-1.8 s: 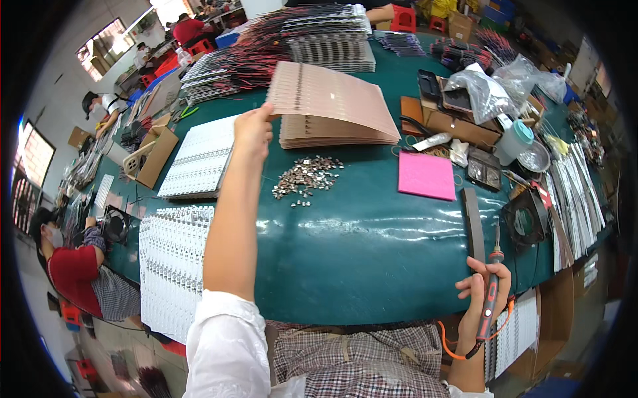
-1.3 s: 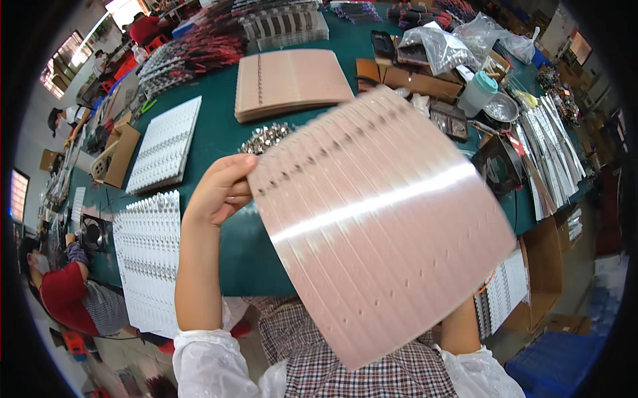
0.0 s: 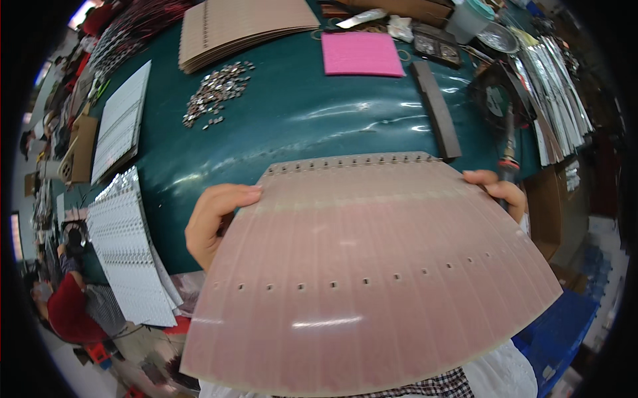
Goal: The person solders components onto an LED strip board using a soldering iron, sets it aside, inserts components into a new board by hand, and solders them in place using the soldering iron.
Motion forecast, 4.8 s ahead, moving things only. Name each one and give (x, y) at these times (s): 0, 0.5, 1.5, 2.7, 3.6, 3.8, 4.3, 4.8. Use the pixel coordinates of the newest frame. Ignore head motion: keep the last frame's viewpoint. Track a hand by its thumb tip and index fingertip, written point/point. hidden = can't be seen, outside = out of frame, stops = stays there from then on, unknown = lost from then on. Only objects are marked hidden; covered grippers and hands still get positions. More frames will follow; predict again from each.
gray and red soldering iron: (507, 171) (471, 147) (473, 148) (475, 149) (494, 168) stops
thin solder wire: hidden hidden hidden hidden (389, 119) (397, 129) (403, 142) hidden
left hand: (270, 215)/(255, 197) (260, 210)/(250, 192) (261, 212)/(249, 193) (258, 210)/(246, 196) (396, 149)/(377, 143) (405, 157)/(388, 154) (412, 159)/(397, 153) (267, 130)/(255, 122)
right hand: (486, 215)/(492, 187) (446, 173)/(455, 162) (448, 176)/(459, 164) (459, 183)/(462, 165) (470, 212)/(478, 185) (466, 212)/(477, 185) (465, 215)/(477, 188) (474, 208)/(477, 187)

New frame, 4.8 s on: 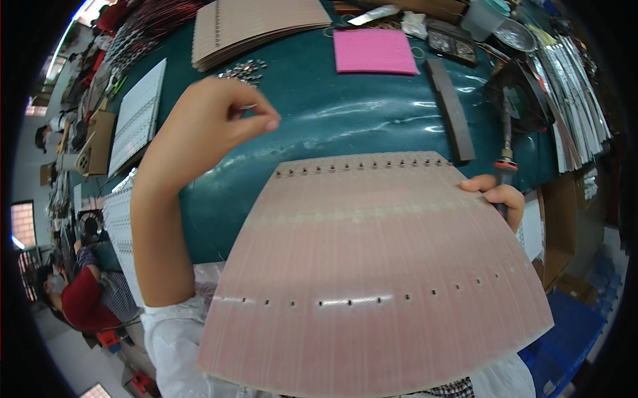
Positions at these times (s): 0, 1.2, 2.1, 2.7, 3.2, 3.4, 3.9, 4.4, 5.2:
LED strip board panel, white front and pink back: (371, 259) (360, 125) (354, 125) (359, 124) stops
gray and red soldering iron: (505, 175) (485, 148) (448, 182) (495, 181) (498, 211) (494, 204) (489, 200) stops
thin solder wire: hidden hidden (380, 207) (411, 188) (430, 175) (429, 174) (427, 174) (427, 173) (422, 173)
left hand: (271, 130)/(261, 122) (271, 171)/(265, 163) (359, 193)/(355, 180) (416, 208)/(407, 211) (417, 181)/(421, 176) (418, 181)/(421, 175) (416, 182)/(418, 176) stops
right hand: (482, 215)/(487, 193) (447, 141)/(472, 131) (410, 206)/(433, 184) (470, 190)/(484, 175) (489, 203)/(500, 190) (482, 199)/(495, 197) (479, 192)/(489, 195) (480, 191)/(491, 195) (486, 192)/(497, 193)

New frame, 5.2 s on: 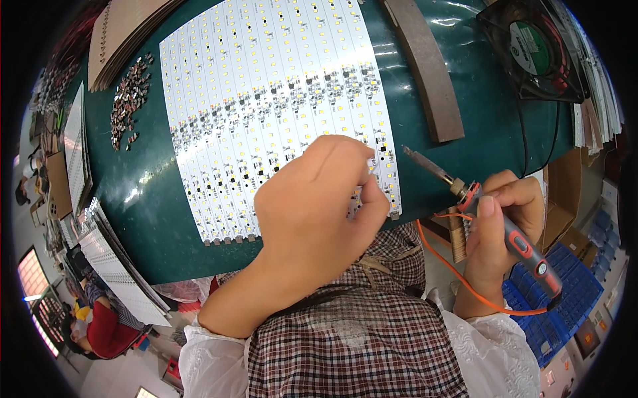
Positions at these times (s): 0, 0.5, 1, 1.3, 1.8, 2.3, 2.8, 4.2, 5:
gray and red soldering iron: (485, 209) (462, 218) (462, 220) (464, 218) (446, 220) (447, 222) (431, 224) (411, 226) (419, 227)
thin solder wire: (372, 169) (366, 167) (368, 167) (350, 167) (350, 166) (351, 168) (332, 172) (315, 172) (303, 175)
left hand: (358, 179)/(356, 181) (352, 176)/(348, 179) (355, 176)/(352, 178) (341, 173)/(339, 176) (340, 173)/(338, 177) (339, 175)/(338, 174) (321, 182)/(315, 180) (306, 181)/(303, 179) (279, 189)/(275, 185)
right hand: (477, 200)/(495, 200) (444, 206)/(466, 202) (445, 209)/(468, 206) (448, 208)/(471, 205) (426, 211)/(451, 205) (428, 210)/(453, 208) (408, 217)/(435, 209) (387, 222)/(414, 213) (399, 224)/(425, 214)

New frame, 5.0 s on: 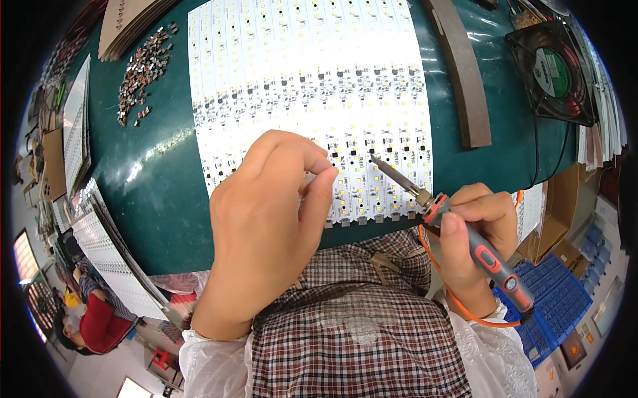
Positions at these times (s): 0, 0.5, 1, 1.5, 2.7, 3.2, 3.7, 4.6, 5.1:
gray and red soldering iron: (453, 224) (431, 227) (430, 230) (433, 231) (414, 233) (416, 234) (397, 232) stops
thin solder wire: (342, 166) (335, 167) (340, 169) (298, 186) (321, 172) (284, 184) (300, 172) (264, 190) (298, 176)
left hand: (317, 178)/(317, 174) (323, 175)/(320, 173) (324, 171)/(326, 168) (301, 181)/(300, 178) (308, 176)/(310, 170) (289, 181)/(285, 180) (290, 183)/(281, 181) (270, 186)/(266, 183) (286, 187)/(283, 184)
right hand: (434, 221)/(459, 212) (407, 221)/(435, 213) (407, 222)/(433, 217) (411, 221)/(436, 215) (388, 226)/(418, 218) (394, 226)/(421, 219) (375, 230)/(401, 218) (376, 228)/(404, 221) (378, 229)/(405, 222)

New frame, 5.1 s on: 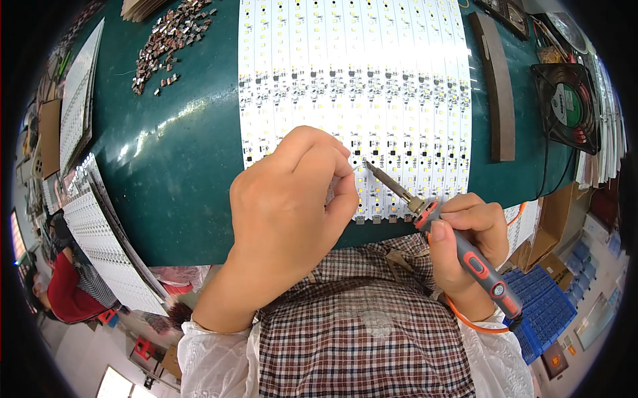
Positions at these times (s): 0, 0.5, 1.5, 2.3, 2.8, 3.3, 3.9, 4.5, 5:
gray and red soldering iron: (446, 231) (445, 232) (429, 233) (415, 230) (413, 233) (417, 232) (399, 231) stops
thin solder wire: (355, 167) (324, 175) (344, 166) (324, 164) (325, 164) (281, 178) (306, 165) (307, 166) (265, 180)
left hand: (338, 177)/(341, 174) (325, 174)/(327, 171) (330, 173)/(325, 171) (307, 168)/(306, 169) (312, 175)/(308, 170) (286, 174)/(283, 172) (291, 170)/(288, 170) (296, 175)/(289, 172) (271, 173)/(267, 172)
right hand: (427, 224)/(453, 219) (425, 225)/(452, 220) (404, 227)/(432, 217) (389, 231)/(419, 215) (386, 230)/(418, 218) (392, 227)/(420, 214) (371, 229)/(402, 214) (370, 232)/(400, 217) (375, 230)/(404, 213)

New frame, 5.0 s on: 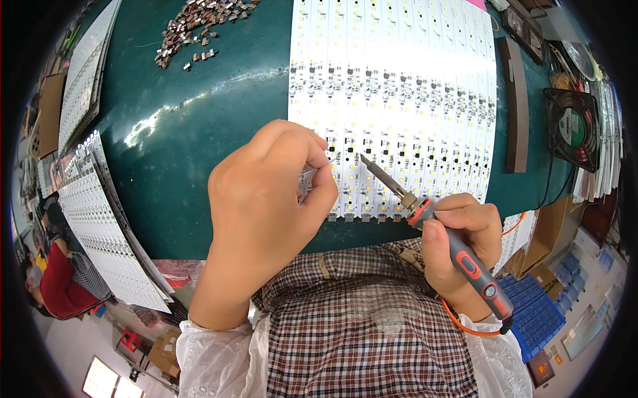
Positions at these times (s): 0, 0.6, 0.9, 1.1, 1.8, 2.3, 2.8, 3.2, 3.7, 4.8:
gray and red soldering iron: (439, 230) (421, 228) (421, 230) (420, 230) (420, 228) (405, 225) (406, 229) (407, 229) (390, 225) (391, 228)
thin solder wire: (309, 172) (332, 160) (335, 161) (325, 163) (292, 173) (315, 159) (316, 161) (277, 175) (279, 173) (282, 172)
left hand: (314, 166)/(314, 164) (316, 166)/(316, 164) (319, 169)/(317, 167) (322, 170)/(318, 167) (297, 167)/(295, 167) (302, 169)/(294, 169) (305, 170)/(299, 168) (281, 172)/(280, 168) stops
right hand: (414, 227)/(443, 212) (394, 228)/(424, 210) (393, 229)/(425, 214) (395, 228)/(426, 214) (392, 224)/(422, 208) (378, 226)/(407, 209) (379, 232)/(408, 214) (382, 231)/(413, 212) (359, 227)/(390, 208) (362, 229)/(392, 213)

